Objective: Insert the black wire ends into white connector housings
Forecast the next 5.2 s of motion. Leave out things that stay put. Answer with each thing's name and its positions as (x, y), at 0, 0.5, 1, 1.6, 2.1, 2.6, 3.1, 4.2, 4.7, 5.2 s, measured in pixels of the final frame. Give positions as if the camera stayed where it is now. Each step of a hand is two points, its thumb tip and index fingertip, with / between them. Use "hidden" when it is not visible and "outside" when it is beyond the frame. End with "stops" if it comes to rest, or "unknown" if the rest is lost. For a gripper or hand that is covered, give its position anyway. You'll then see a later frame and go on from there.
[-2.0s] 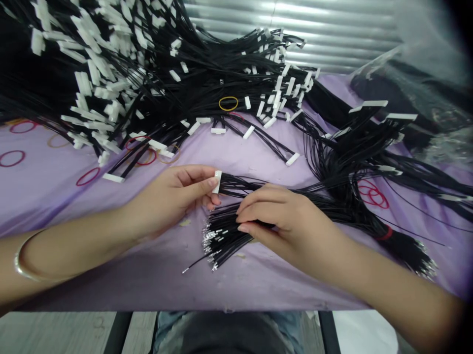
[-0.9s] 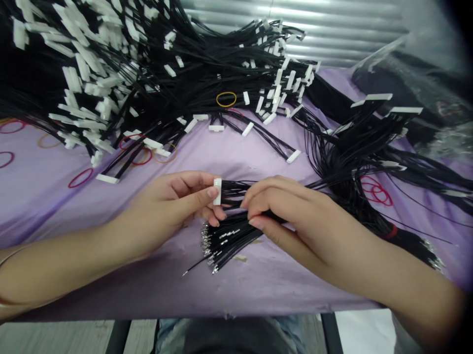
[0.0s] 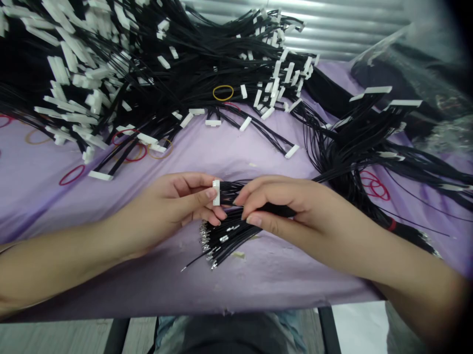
white connector with black wires: (217, 193) (217, 194) (218, 197) (218, 197) (218, 198) (218, 199) (220, 202) (217, 196) stops
black wire with metal tip: (248, 220) (249, 206) (243, 203) (243, 205) (237, 205) (237, 205) (234, 208) (228, 200) (227, 201) hidden
left hand: (227, 194)/(229, 194) (227, 193)/(231, 192) (227, 198)/(232, 197) (227, 201)/(232, 198) (224, 198)/(232, 200) (223, 199)/(232, 199) (226, 203)/(235, 203) (230, 199)/(236, 200) (227, 196)/(234, 199) (227, 193)/(230, 194)
right hand: (248, 219)/(244, 228) (248, 204)/(247, 217) (251, 206)/(256, 218) (250, 203)/(256, 217) (242, 204)/(247, 216) (241, 205)/(244, 218) (241, 207)/(241, 218) (234, 199)/(236, 209) (234, 199)/(233, 205) (251, 207)/(245, 209)

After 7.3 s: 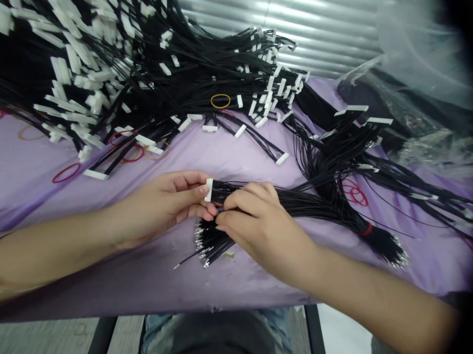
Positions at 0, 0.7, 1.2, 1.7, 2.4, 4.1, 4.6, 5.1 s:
white connector with black wires: (210, 190) (210, 193) (210, 193) (210, 194) (210, 193) (288, 165) (355, 118) outside
black wire with metal tip: (219, 220) (231, 200) (228, 199) (231, 200) (224, 201) hidden hidden hidden
right hand: (221, 224)/(219, 225) (238, 200)/(236, 207) (235, 197)/(233, 201) (236, 198)/(235, 203) (230, 200)/(227, 205) (319, 188)/(302, 176) outside/(426, 129) unknown

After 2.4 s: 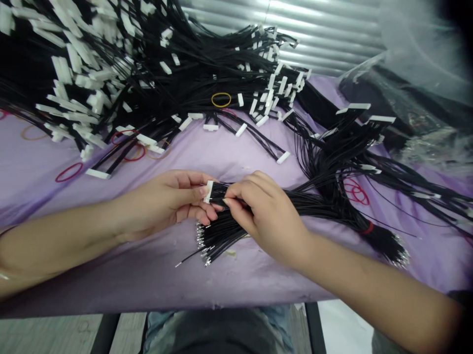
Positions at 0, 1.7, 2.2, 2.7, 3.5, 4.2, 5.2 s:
white connector with black wires: (210, 192) (290, 164) (363, 115) outside (351, 134) stops
right hand: (229, 198)/(227, 203) (319, 186)/(301, 175) (472, 120)/(425, 127) unknown

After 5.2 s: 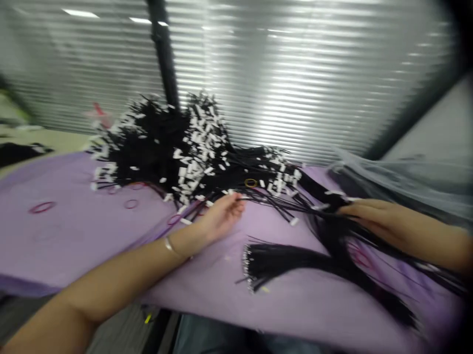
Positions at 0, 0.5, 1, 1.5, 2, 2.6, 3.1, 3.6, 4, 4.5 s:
white connector with black wires: (248, 199) (252, 220) (251, 213) (264, 241) (264, 239) (262, 237) (263, 237) (265, 239) (265, 242) (266, 244)
left hand: (241, 191)/(246, 199) (262, 221)/(257, 227) (261, 213)/(262, 215) (269, 245)/(273, 243) (270, 246)/(272, 237) (268, 241)/(269, 240) (270, 241)/(272, 241) (271, 241)/(275, 241) (270, 244)/(274, 246) (269, 247)/(275, 249)
right hand: (355, 223)/(337, 216) (274, 258)/(263, 249) (278, 260)/(269, 268) (279, 260)/(277, 263) (280, 254)/(277, 253) (279, 258)/(281, 259) (283, 255)/(278, 257) (288, 245)/(284, 248) (285, 250)/(284, 257) (283, 251)/(285, 258)

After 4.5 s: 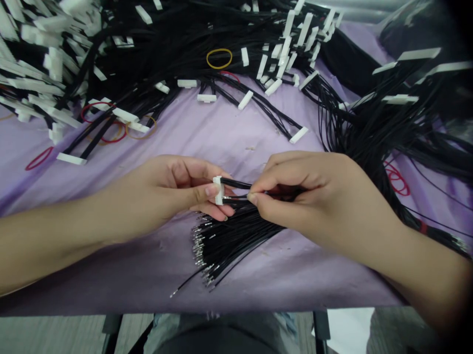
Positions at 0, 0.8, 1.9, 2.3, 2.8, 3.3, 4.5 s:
black wire with metal tip: (247, 197) (247, 197) (243, 195) (242, 191) (234, 193) (227, 196) hidden
left hand: (227, 195)/(237, 201) (231, 192)/(240, 198) (229, 190)/(237, 192) (227, 188)/(235, 190) (227, 193)/(237, 196) (226, 190)/(232, 192) (231, 189)/(231, 194)
right hand: (256, 199)/(257, 213) (257, 198)/(262, 214) (254, 198)/(252, 208) (248, 192)/(248, 200) (238, 195)/(241, 207) (230, 196)/(233, 209) (246, 211)/(247, 219)

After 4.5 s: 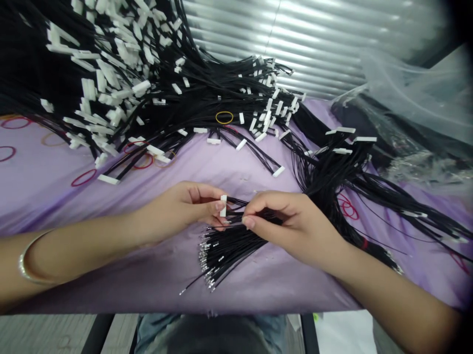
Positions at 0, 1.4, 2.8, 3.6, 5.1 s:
black wire with metal tip: (242, 220) (242, 209) stops
right hand: (243, 222)/(244, 228) (249, 212)/(250, 220) stops

